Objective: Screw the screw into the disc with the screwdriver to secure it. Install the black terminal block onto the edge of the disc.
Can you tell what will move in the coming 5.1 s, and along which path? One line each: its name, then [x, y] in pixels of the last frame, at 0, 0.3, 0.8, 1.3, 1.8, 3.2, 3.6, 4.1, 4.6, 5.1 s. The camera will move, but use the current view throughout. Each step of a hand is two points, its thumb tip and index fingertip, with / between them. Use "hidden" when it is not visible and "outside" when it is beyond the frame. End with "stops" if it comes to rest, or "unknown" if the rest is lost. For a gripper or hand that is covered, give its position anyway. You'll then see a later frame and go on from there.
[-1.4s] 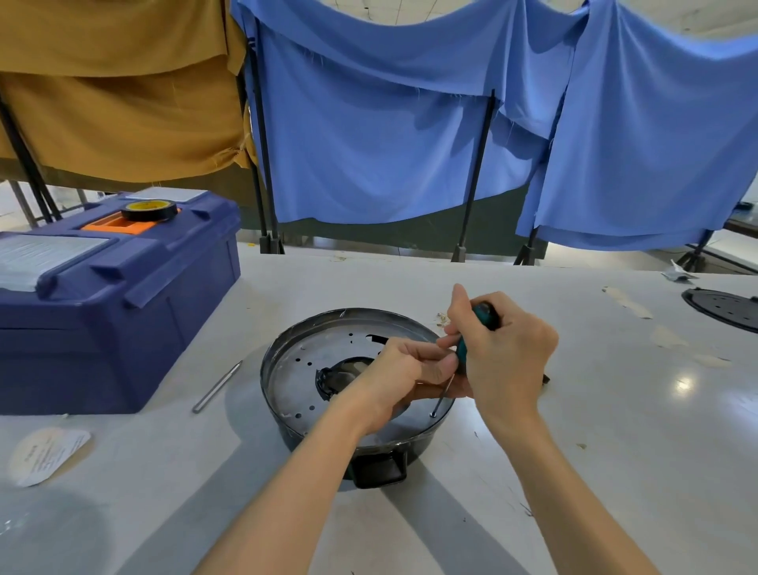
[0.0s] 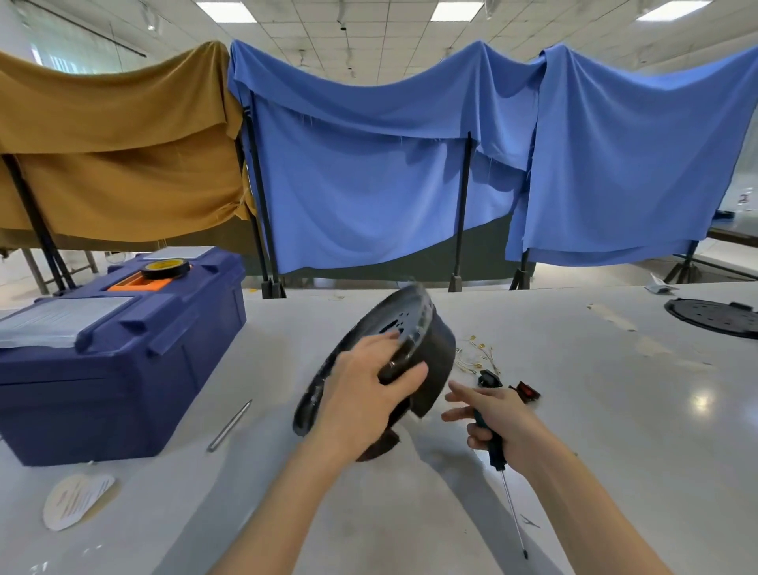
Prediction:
round black housing with metal disc: [379, 370] [379, 346] [383, 397] [394, 440] [384, 455] [404, 459] stops
teal-handled screwdriver: [499, 460] [496, 457] [501, 460] [517, 459] [484, 402] [485, 385] [557, 363] [562, 387] [550, 405] [548, 404]
left hand: [422, 361]/[420, 350] [346, 309]/[356, 311] [318, 359]/[335, 363] [337, 377]/[329, 389] [318, 396]/[324, 371] [343, 379]/[316, 390] [339, 391]/[346, 381] [335, 388]/[339, 374] stops
right hand: [447, 385]/[446, 404] [436, 373]/[436, 383] [453, 406]/[478, 401] [470, 417]/[485, 406] [432, 397]/[450, 404] [451, 379]/[447, 369] [553, 317]/[548, 302] [560, 397]/[552, 380] [551, 424]/[535, 390] [544, 406]/[517, 373]

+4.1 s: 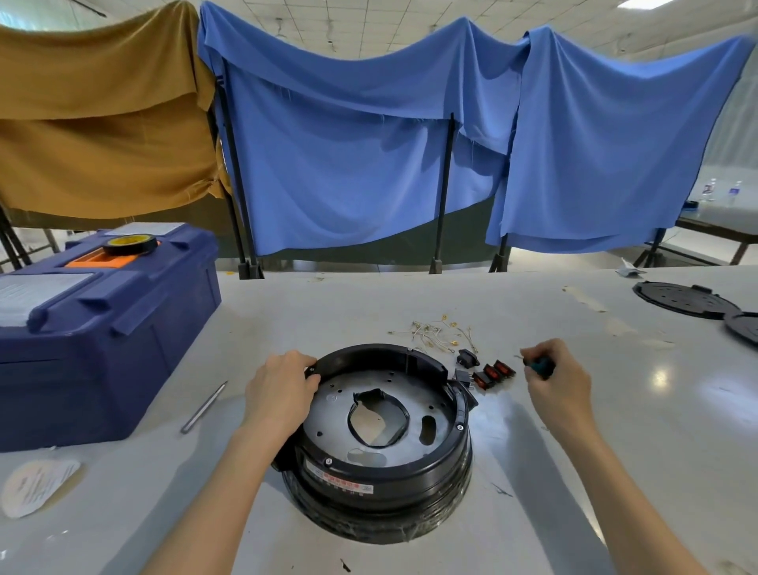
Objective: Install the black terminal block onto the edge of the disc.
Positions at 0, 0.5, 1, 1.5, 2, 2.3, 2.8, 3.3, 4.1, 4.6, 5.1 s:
round black housing with metal disc: [378, 439] [378, 439] [379, 439] [380, 440] [378, 441] [378, 441] [378, 441] [377, 443] [408, 450] stops
teal-handled screwdriver: [537, 364] [525, 381] stops
black and red terminal block: [503, 369] [503, 369] [503, 368] [503, 349] [366, 342] [349, 351] [298, 354] [280, 388] [321, 380] stops
left hand: [314, 367]/[318, 353] [314, 367]/[315, 351] [314, 365]/[317, 352] [315, 366]/[321, 356] [374, 349]/[371, 339] [351, 362]/[351, 347] [296, 365]/[301, 352] [279, 398]/[285, 385] [319, 391]/[326, 374] [327, 394]/[327, 381] [323, 393]/[328, 388]
right hand: [534, 373]/[527, 357] [526, 399]/[511, 367] [519, 382]/[495, 352] [507, 363]/[503, 338] [367, 368]/[367, 332] [366, 362]/[364, 348] [371, 364]/[366, 356] [319, 389]/[306, 357] [354, 367]/[358, 349] [334, 394]/[361, 381] [333, 395]/[348, 359]

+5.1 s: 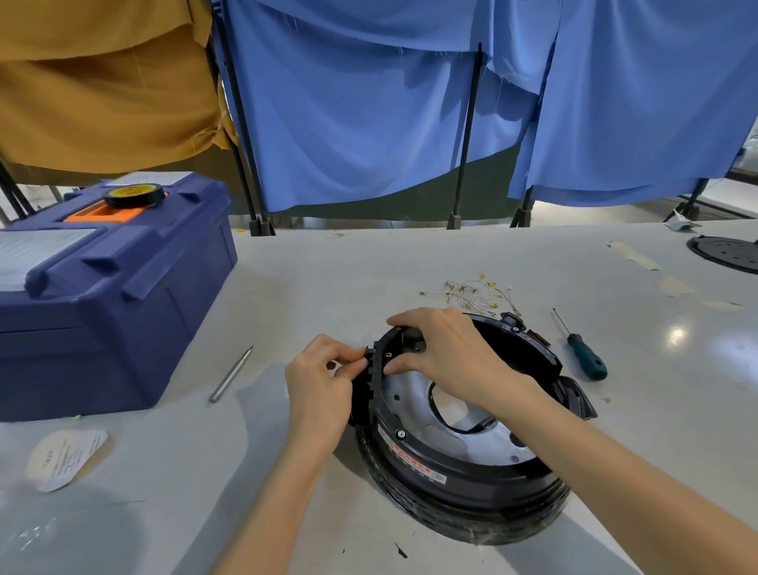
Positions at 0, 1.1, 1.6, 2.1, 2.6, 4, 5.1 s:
black and red terminal block: [368, 354] [388, 356] [391, 360] [393, 355] [391, 357] [391, 357] hidden
black and red terminal block: [539, 339] [539, 339] [536, 334] [474, 289] [357, 342] [359, 370] [363, 369]
left hand: [362, 361]/[369, 357] [399, 320]/[401, 318] [404, 333]/[404, 320] [414, 310]/[413, 298] [357, 350]/[362, 334] [358, 379]/[363, 364] [360, 380]/[363, 359]
right hand: [377, 364]/[388, 325] [428, 313]/[423, 306] [543, 339]/[529, 331] [459, 316]/[461, 281] [390, 378]/[384, 327] [372, 392]/[381, 337] [370, 392]/[383, 338]

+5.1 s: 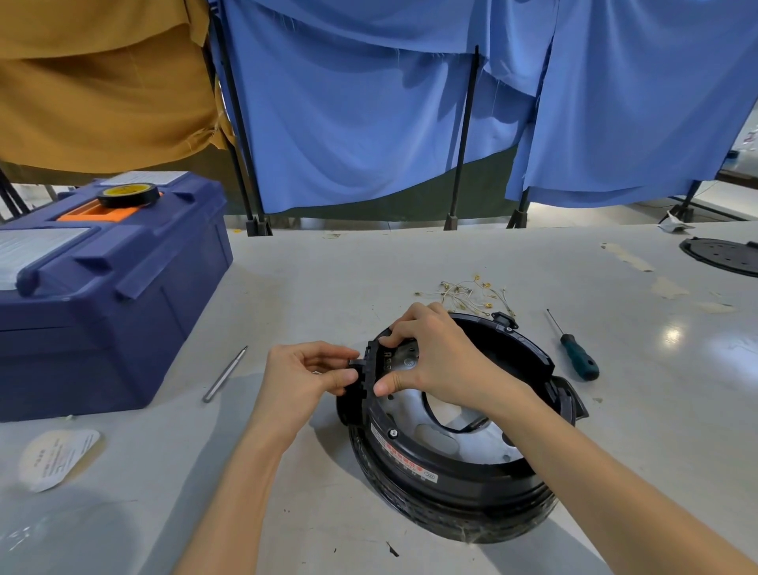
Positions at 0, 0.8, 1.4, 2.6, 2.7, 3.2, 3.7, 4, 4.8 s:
round black housing with metal disc: [457, 426] [456, 425] [455, 426] [459, 421] [459, 419] [402, 429] [398, 428] [429, 424] [454, 422]
black and red terminal block: hidden hidden hidden [384, 356] [384, 361] [333, 367] [328, 366] [342, 363] [385, 354]
black and red terminal block: [356, 368] [362, 368] [364, 367] [382, 373] [383, 375] [330, 379] [325, 379] [357, 373] [379, 369]
black and red terminal block: hidden hidden hidden hidden hidden [501, 344] [507, 338] [529, 331] [475, 296]
left hand: [354, 379]/[357, 358] [351, 377]/[357, 361] [352, 371]/[361, 366] [387, 316]/[383, 315] [408, 336]/[394, 316] [345, 347]/[353, 327] [341, 343]/[349, 324] [369, 337]/[375, 318] [427, 300]/[423, 299]
right hand: [364, 391]/[377, 337] [365, 393]/[376, 338] [358, 385]/[377, 344] [460, 326]/[450, 306] [489, 334]/[471, 311] [518, 324]/[496, 315] [507, 341]/[500, 333] [526, 333]/[520, 322] [460, 314]/[460, 266]

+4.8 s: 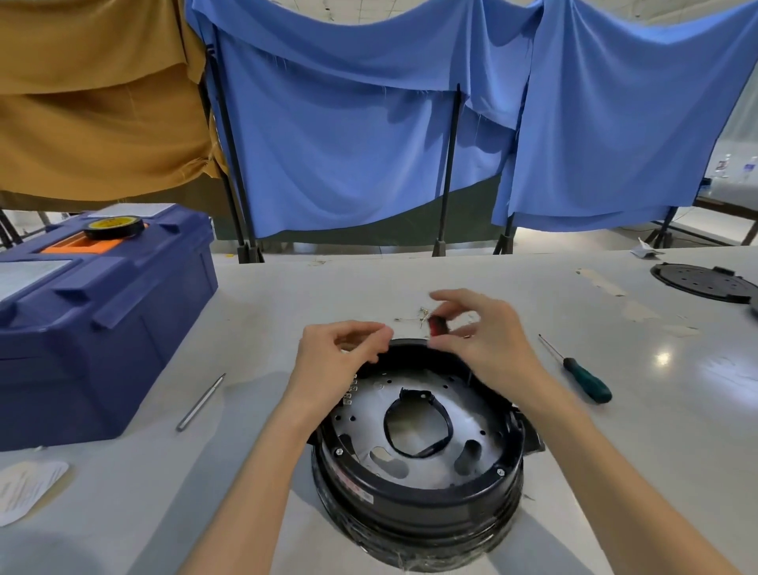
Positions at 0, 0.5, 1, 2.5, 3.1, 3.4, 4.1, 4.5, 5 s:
black and red terminal block: [438, 326] [301, 370] [312, 402] [322, 405] [325, 408] [326, 407] [342, 411] stops
black and red terminal block: hidden [493, 359] [493, 359] [493, 359] [493, 359] [493, 359] [493, 359] [494, 356] [486, 322]
left hand: [393, 330]/[389, 329] [298, 376]/[302, 362] [309, 410]/[309, 397] [319, 408]/[317, 399] [314, 415]/[320, 415] [313, 415]/[319, 413] [361, 355]/[347, 335] [355, 358]/[360, 351] [358, 346]/[354, 337]
right hand: [427, 343]/[426, 296] [350, 391]/[352, 357] [324, 429]/[340, 358] [325, 436]/[339, 361] [324, 434]/[335, 366] [324, 434]/[335, 368] [412, 345]/[399, 334] [482, 361]/[499, 352] [466, 341]/[483, 317]

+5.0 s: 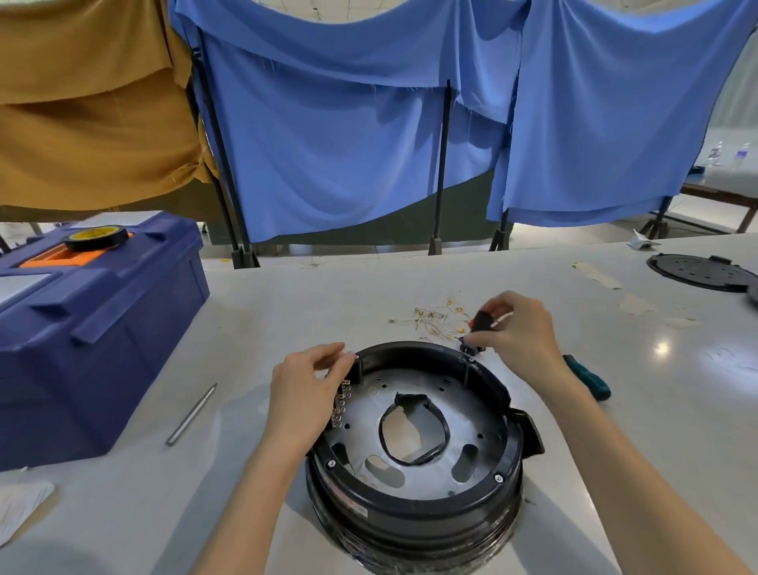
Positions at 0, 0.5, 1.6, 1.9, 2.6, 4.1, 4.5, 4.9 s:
black and red terminal block: [481, 322] [311, 383] [298, 430] [299, 430] [303, 428] [308, 438] [332, 438] [326, 441]
left hand: [350, 352]/[347, 342] [307, 382]/[315, 371] [296, 440]/[296, 430] [296, 441]/[296, 430] [300, 439]/[301, 428] [293, 448]/[300, 446] [314, 373]/[322, 373] [346, 367]/[340, 348]
right hand: [461, 342]/[478, 317] [336, 407]/[337, 364] [323, 438]/[320, 383] [324, 439]/[320, 384] [324, 439]/[320, 384] [318, 441]/[320, 389] [382, 371]/[378, 350] [461, 360]/[441, 346]

